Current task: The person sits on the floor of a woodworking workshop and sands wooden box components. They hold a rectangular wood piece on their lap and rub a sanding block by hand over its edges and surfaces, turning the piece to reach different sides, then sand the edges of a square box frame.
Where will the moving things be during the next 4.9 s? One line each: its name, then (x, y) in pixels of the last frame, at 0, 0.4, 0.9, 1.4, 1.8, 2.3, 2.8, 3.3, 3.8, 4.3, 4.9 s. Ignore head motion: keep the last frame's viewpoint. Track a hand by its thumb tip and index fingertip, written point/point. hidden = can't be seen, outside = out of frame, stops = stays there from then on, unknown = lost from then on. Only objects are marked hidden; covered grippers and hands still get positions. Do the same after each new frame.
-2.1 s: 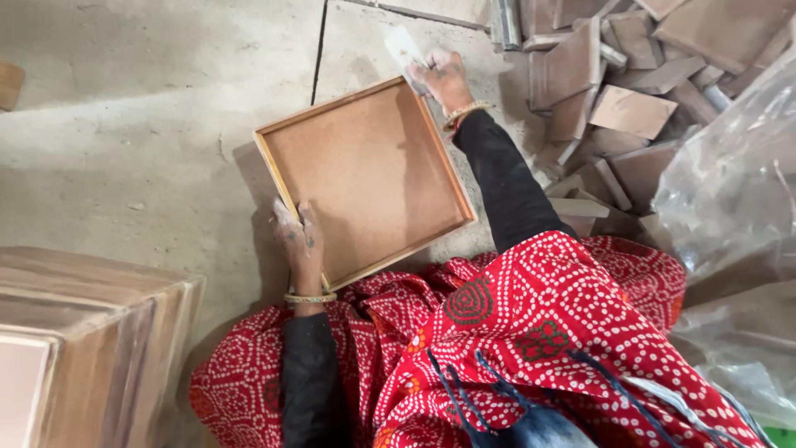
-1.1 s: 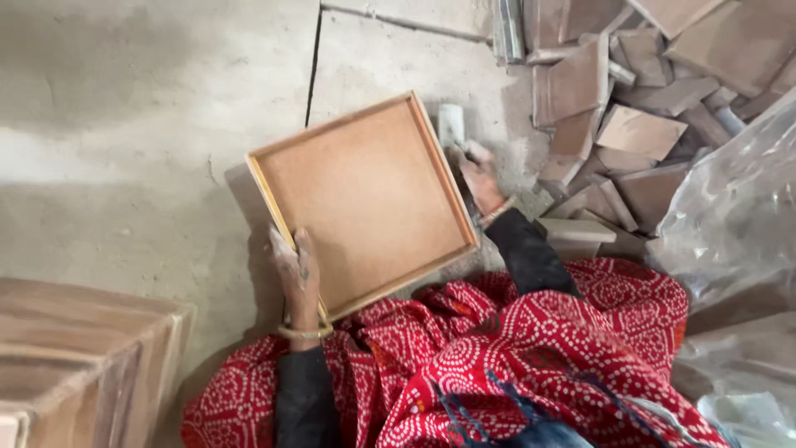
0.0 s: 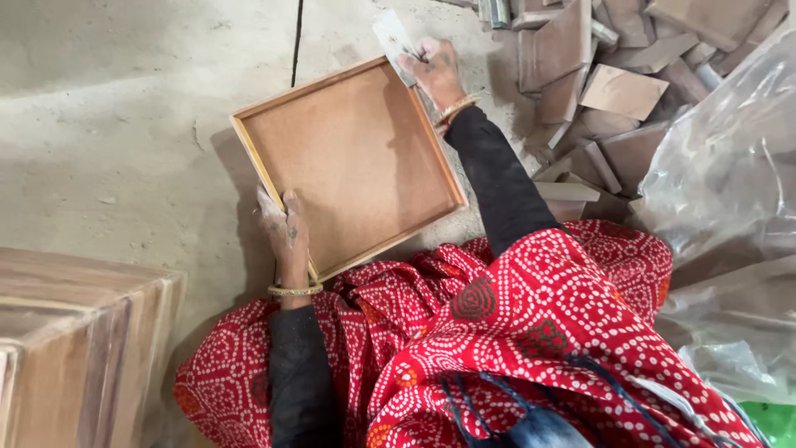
square wooden box frame: (350, 167) (347, 155) (349, 154) (335, 162) (333, 160) (348, 170) (347, 153) (349, 153) (346, 145) (334, 155) (336, 161)
white sanding block: (397, 46) (429, 120) (449, 166) (421, 114) (437, 155) (400, 54) (468, 184) (447, 206) (424, 181) (459, 189) (438, 192)
left hand: (290, 191)/(259, 177) (287, 175)/(253, 165) (291, 175)/(254, 163) (283, 175)/(246, 167) (283, 181)/(246, 163) (284, 177)/(251, 163) (284, 173)/(226, 158) (315, 209)/(275, 233) (257, 183)/(251, 171) (278, 192)/(244, 182) (270, 175)/(256, 179)
right hand: (382, 40)/(402, 53) (422, 123)/(434, 135) (450, 172)/(458, 181) (412, 116)/(427, 123) (432, 157)/(441, 162) (388, 49)/(397, 56) (470, 193)/(474, 199) (444, 213)/(445, 214) (417, 188)/(425, 189) (460, 217)/(464, 220) (450, 210)/(450, 214)

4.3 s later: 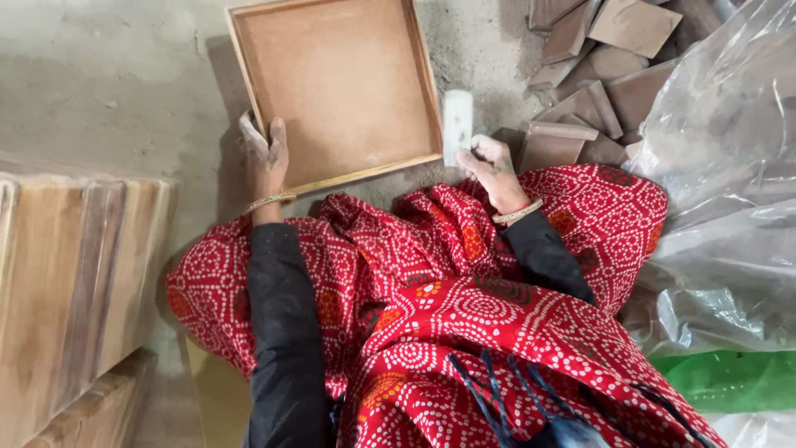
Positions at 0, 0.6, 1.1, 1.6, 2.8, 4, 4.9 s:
square wooden box frame: (337, 87) (339, 95) (348, 103) (348, 106) (355, 99) (355, 99) (354, 112)
white sanding block: (458, 127) (437, 130) (439, 147) (439, 131) (477, 127) (471, 154) (457, 141)
left hand: (278, 115)/(246, 104) (272, 98)/(259, 105) (278, 100)/(262, 109) (280, 98)/(258, 99) (401, 206)/(395, 184) (420, 234)/(417, 225) (298, 126)/(282, 124)
right hand: (457, 155)/(461, 160) (447, 149)/(447, 153) (447, 157)/(458, 161) (446, 141)/(454, 147) (470, 138)/(471, 152) (468, 166)/(468, 165) (457, 154)/(463, 161)

